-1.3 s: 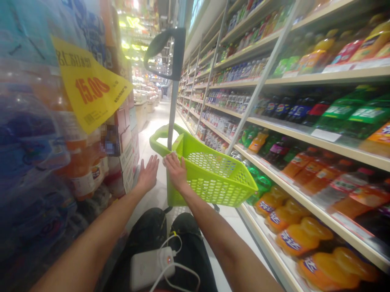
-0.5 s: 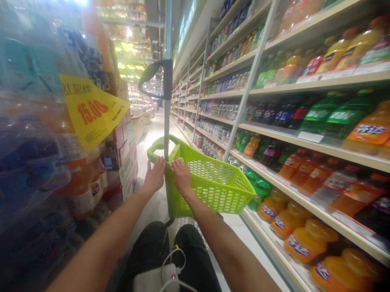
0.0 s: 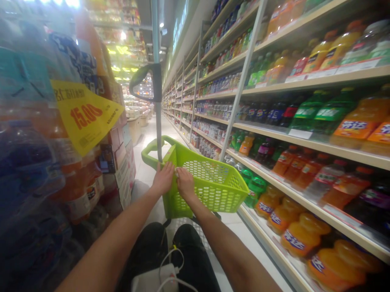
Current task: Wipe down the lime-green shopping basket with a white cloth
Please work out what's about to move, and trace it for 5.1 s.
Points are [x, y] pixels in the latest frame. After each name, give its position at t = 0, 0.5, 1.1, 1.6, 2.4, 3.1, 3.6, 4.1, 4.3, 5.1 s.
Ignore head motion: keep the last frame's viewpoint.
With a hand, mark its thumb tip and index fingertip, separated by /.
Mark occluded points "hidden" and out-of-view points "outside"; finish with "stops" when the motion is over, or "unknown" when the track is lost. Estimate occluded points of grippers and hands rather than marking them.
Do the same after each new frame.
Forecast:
white cloth: [177, 172] [182, 176] hidden hidden hidden hidden [220, 189] [224, 190] [226, 191] [217, 189]
left hand: [169, 177]/[174, 166] [170, 182]/[174, 171] [183, 190]/[189, 178] [183, 192]/[188, 178] [185, 195]/[188, 179] [195, 196]/[196, 183] [200, 202]/[205, 187] [203, 204]/[206, 187] [201, 203]/[206, 186] [177, 190]/[180, 174]
right hand: [180, 177]/[176, 169] [187, 181]/[182, 174] [197, 186]/[193, 178] [197, 189]/[192, 180] [208, 191]/[203, 182] [212, 191]/[210, 184] [221, 193]/[219, 186] [242, 198]/[239, 192] [227, 196]/[226, 188] [219, 194]/[216, 185]

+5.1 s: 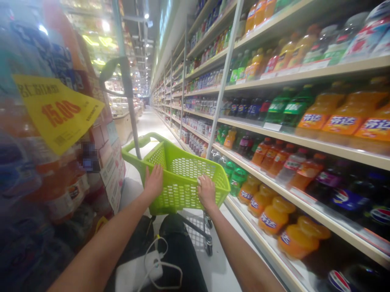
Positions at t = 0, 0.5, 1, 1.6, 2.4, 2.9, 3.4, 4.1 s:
white cloth: [199, 181] [181, 178] [187, 174] [180, 172] [174, 170] [158, 167] [161, 167] hidden
left hand: [161, 184]/[164, 168] [160, 186]/[163, 170] [165, 186]/[167, 170] [136, 174]/[136, 159] [140, 175]/[139, 160] [137, 171]/[137, 156] [141, 173]/[140, 159] [145, 178]/[146, 163]
right hand: [201, 185]/[198, 177] [183, 182]/[182, 173] [188, 177]/[186, 171] [181, 176]/[178, 169] [174, 174]/[171, 167] [159, 170]/[156, 164] [162, 169]/[160, 164] [155, 174]/[155, 160]

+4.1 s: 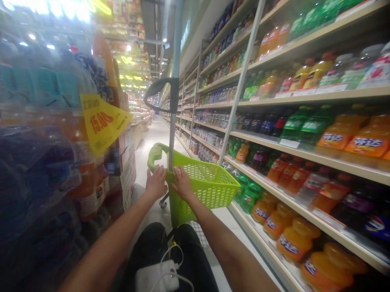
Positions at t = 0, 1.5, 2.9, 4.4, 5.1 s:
left hand: [166, 184]/[167, 169] [163, 177]/[159, 160] unknown
right hand: [173, 181]/[174, 167] [171, 155]/[163, 148] [171, 161]/[163, 155] [172, 161]/[164, 155] [182, 182]/[178, 172]

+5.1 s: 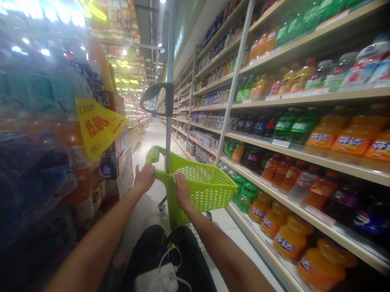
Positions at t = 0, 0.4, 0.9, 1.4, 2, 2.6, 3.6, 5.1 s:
lime-green shopping basket cart: [191, 184] [188, 182] [181, 178] [170, 177] [161, 177] [163, 179] [169, 178] [169, 179]
white cloth: [175, 177] [178, 174] [172, 173] [171, 169] [171, 167] [171, 164] [167, 157] [182, 162]
left hand: [154, 176]/[156, 169] [156, 174]/[158, 171] [163, 178]/[163, 169] [160, 181]/[163, 168] [158, 182]/[164, 166] [156, 183]/[161, 166] [153, 183]/[159, 167] [159, 181]/[163, 166]
right hand: [179, 185]/[174, 174] [181, 181]/[177, 172] [172, 180]/[170, 169] [174, 173]/[169, 164] [176, 172]/[169, 164] [174, 170]/[168, 162] [171, 162]/[166, 154] [187, 170]/[181, 159]

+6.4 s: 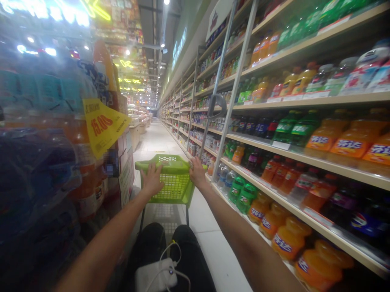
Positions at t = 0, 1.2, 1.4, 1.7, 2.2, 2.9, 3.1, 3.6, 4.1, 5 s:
white cloth: [191, 164] [164, 166] [172, 166] [171, 165] [161, 163] [142, 162] [156, 164] [157, 164] [166, 165] [181, 168]
left hand: [162, 182]/[161, 165] [161, 176]/[163, 159] [170, 173]/[169, 158] [165, 168]/[169, 160] [160, 167]/[160, 157] [142, 165]/[144, 159] [154, 168]/[158, 162] [157, 167]/[159, 162] [164, 167]/[167, 161] [179, 172]/[180, 161]
right hand: [192, 169]/[189, 159] [164, 174]/[162, 159] [173, 169]/[174, 157] [177, 170]/[177, 162] [177, 172]/[178, 161] [179, 176]/[180, 163] [179, 176]/[180, 163] [187, 177]/[189, 164] [186, 177]/[188, 164] [185, 175]/[186, 162]

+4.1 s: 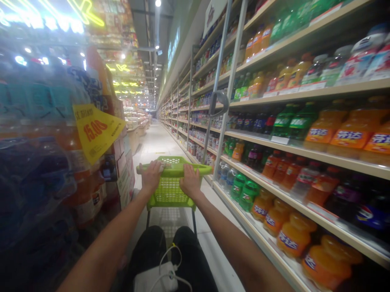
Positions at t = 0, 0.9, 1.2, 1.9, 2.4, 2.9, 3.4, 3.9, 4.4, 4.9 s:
white cloth: [161, 167] [177, 169] [164, 170] [182, 167] [199, 164] [188, 167] [171, 168] [185, 159] [187, 163] [183, 165]
left hand: [160, 170]/[163, 163] [175, 173]/[175, 162] [163, 180]/[158, 165] [159, 183]/[155, 166] [159, 183]/[155, 166] [159, 183]/[155, 166] [162, 183]/[159, 167] [159, 182]/[157, 167] [152, 180]/[151, 165] [154, 180]/[152, 165]
right hand: [183, 178]/[184, 165] [182, 176]/[182, 163] [161, 175]/[163, 167] [186, 173]/[181, 164] [200, 168]/[197, 160] [189, 170]/[185, 162] [176, 172]/[170, 164] [187, 164]/[184, 155] [185, 173]/[186, 159] [187, 171]/[184, 159]

